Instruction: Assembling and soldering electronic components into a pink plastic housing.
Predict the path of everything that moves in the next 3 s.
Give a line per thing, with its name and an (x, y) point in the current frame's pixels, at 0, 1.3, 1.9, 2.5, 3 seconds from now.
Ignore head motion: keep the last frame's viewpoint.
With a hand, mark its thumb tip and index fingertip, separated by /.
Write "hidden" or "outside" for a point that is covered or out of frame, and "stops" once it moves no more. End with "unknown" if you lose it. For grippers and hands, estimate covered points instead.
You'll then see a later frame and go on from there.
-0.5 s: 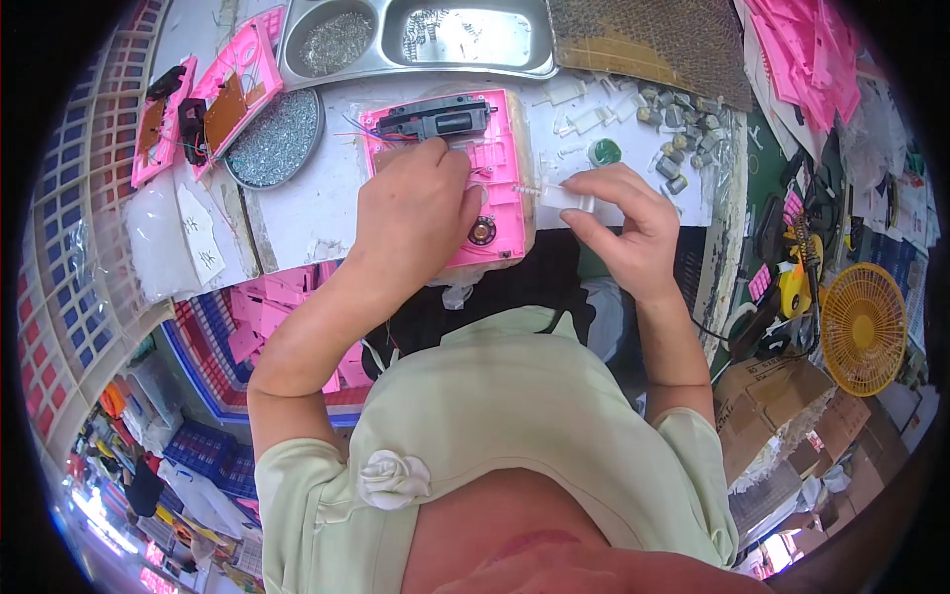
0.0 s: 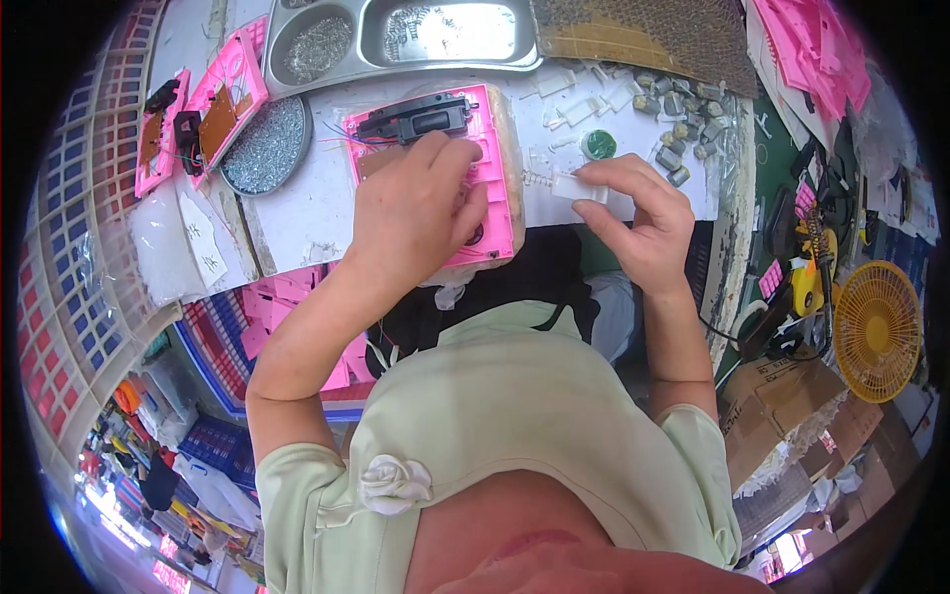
white translucent plastic part with shaft: (577, 187) (475, 196) (465, 194) (476, 193) hidden
small silver motor: (646, 104) (646, 104) (646, 104) (653, 107) (588, 172)
left hand: (473, 184)/(462, 175) (422, 183)/(417, 181) (436, 185)/(430, 181) (424, 182)/(419, 175) (567, 192)/(568, 160)
right hand: (577, 207)/(585, 178) (509, 214)/(503, 194) (493, 211)/(481, 190) (645, 120)/(651, 95) (588, 192)/(599, 163)

